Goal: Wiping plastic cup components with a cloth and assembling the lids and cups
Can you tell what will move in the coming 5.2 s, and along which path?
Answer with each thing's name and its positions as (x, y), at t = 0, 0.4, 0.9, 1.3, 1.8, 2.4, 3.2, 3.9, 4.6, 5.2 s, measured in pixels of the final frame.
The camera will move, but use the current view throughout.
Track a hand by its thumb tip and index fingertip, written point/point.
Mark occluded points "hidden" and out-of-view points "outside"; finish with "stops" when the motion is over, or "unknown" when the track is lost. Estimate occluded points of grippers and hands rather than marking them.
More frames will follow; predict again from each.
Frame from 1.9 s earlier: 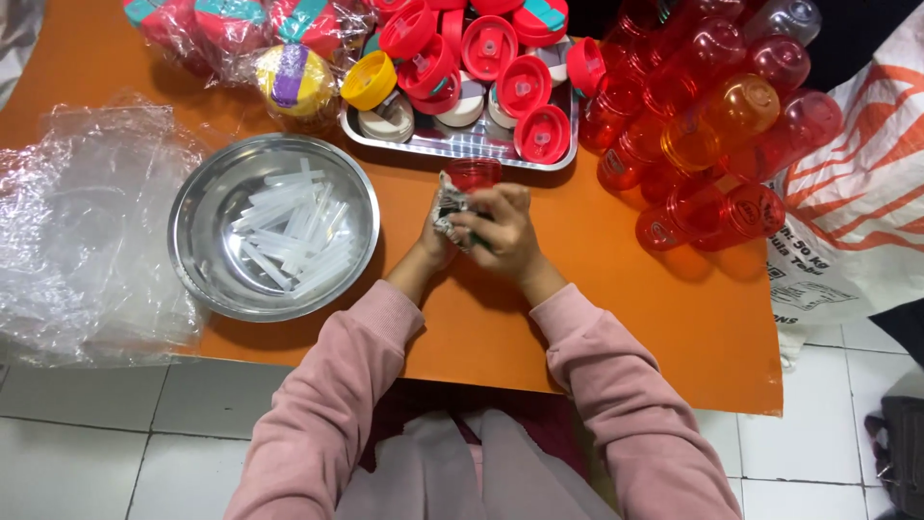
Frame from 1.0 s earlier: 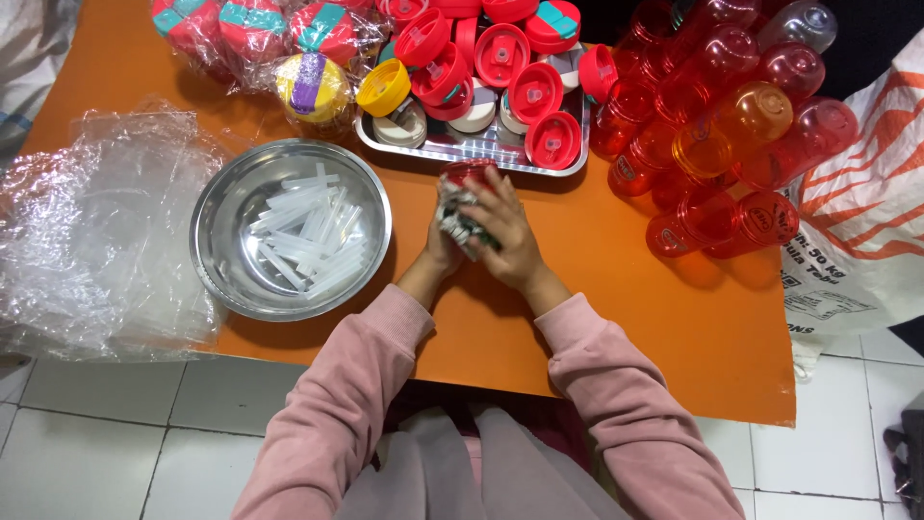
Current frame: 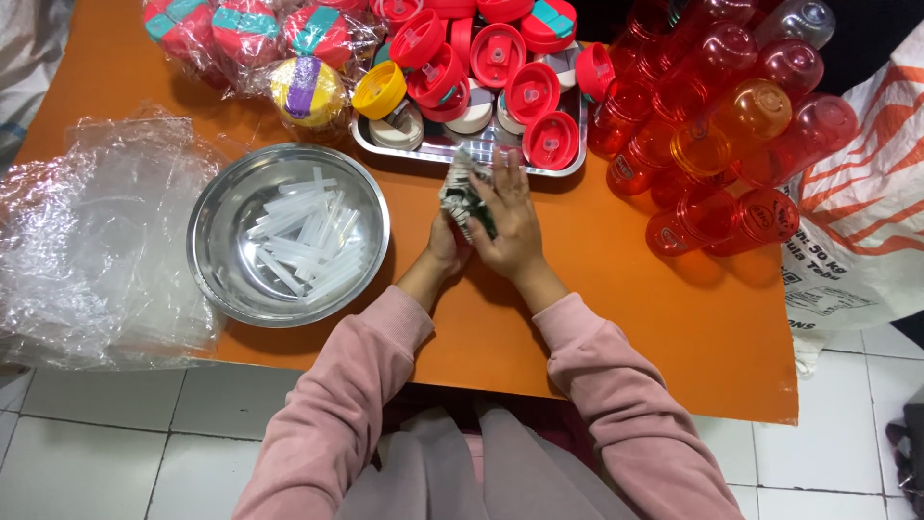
translucent red plastic cup: (471, 209) (468, 202) (476, 202) (475, 199) (476, 204) (479, 210) (468, 209) (466, 215) (459, 210) (450, 195)
green and white patterned cloth: (466, 195) (464, 200) (488, 214) (465, 206) (493, 218) (492, 187) (457, 208) (495, 185) (474, 198) (460, 215)
left hand: (446, 181)/(479, 175) (438, 177)/(479, 174) (448, 181)/(479, 180) (448, 176)/(488, 181) (455, 176)/(495, 177) (461, 180)/(493, 180) (450, 184)/(478, 180) (431, 178)/(486, 173) (432, 193)/(452, 172) (414, 179)/(453, 164)
right hand: (463, 218)/(469, 174) (459, 226)/(470, 186) (477, 223)/(472, 213) (462, 226)/(455, 215) (475, 203)/(491, 201) (493, 191)/(496, 149) (457, 223)/(468, 172) (495, 194)/(500, 148) (470, 219)/(492, 162) (461, 229)/(473, 176)

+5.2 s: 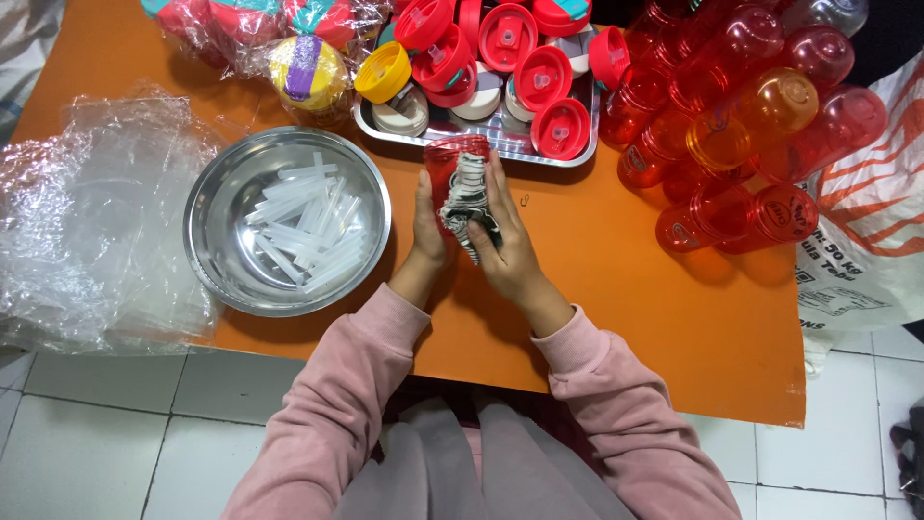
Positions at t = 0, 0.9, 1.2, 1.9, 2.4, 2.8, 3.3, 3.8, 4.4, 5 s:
translucent red plastic cup: (458, 185) (464, 205) (460, 192) (465, 214) (472, 216) (492, 218) (482, 213) (476, 216) (468, 216) (475, 222)
green and white patterned cloth: (468, 207) (494, 189) (458, 222) (485, 212) (498, 207) (523, 191) (469, 211) (513, 201) (493, 192) (506, 191)
left hand: (420, 167)/(461, 152) (431, 173)/(478, 165) (421, 168)/(461, 161) (434, 182)/(477, 168) (439, 185)/(486, 177) (472, 206)/(488, 178) (464, 193)/(472, 160) (435, 173)/(490, 166) (424, 179)/(474, 164) (434, 180)/(489, 169)
right hand: (469, 221)/(483, 166) (499, 206)/(506, 158) (451, 234)/(462, 187) (497, 227)/(499, 175) (510, 213)/(510, 164) (533, 186)/(510, 181) (472, 221)/(469, 183) (515, 208)/(506, 176) (488, 221)/(486, 187) (505, 212)/(504, 175)

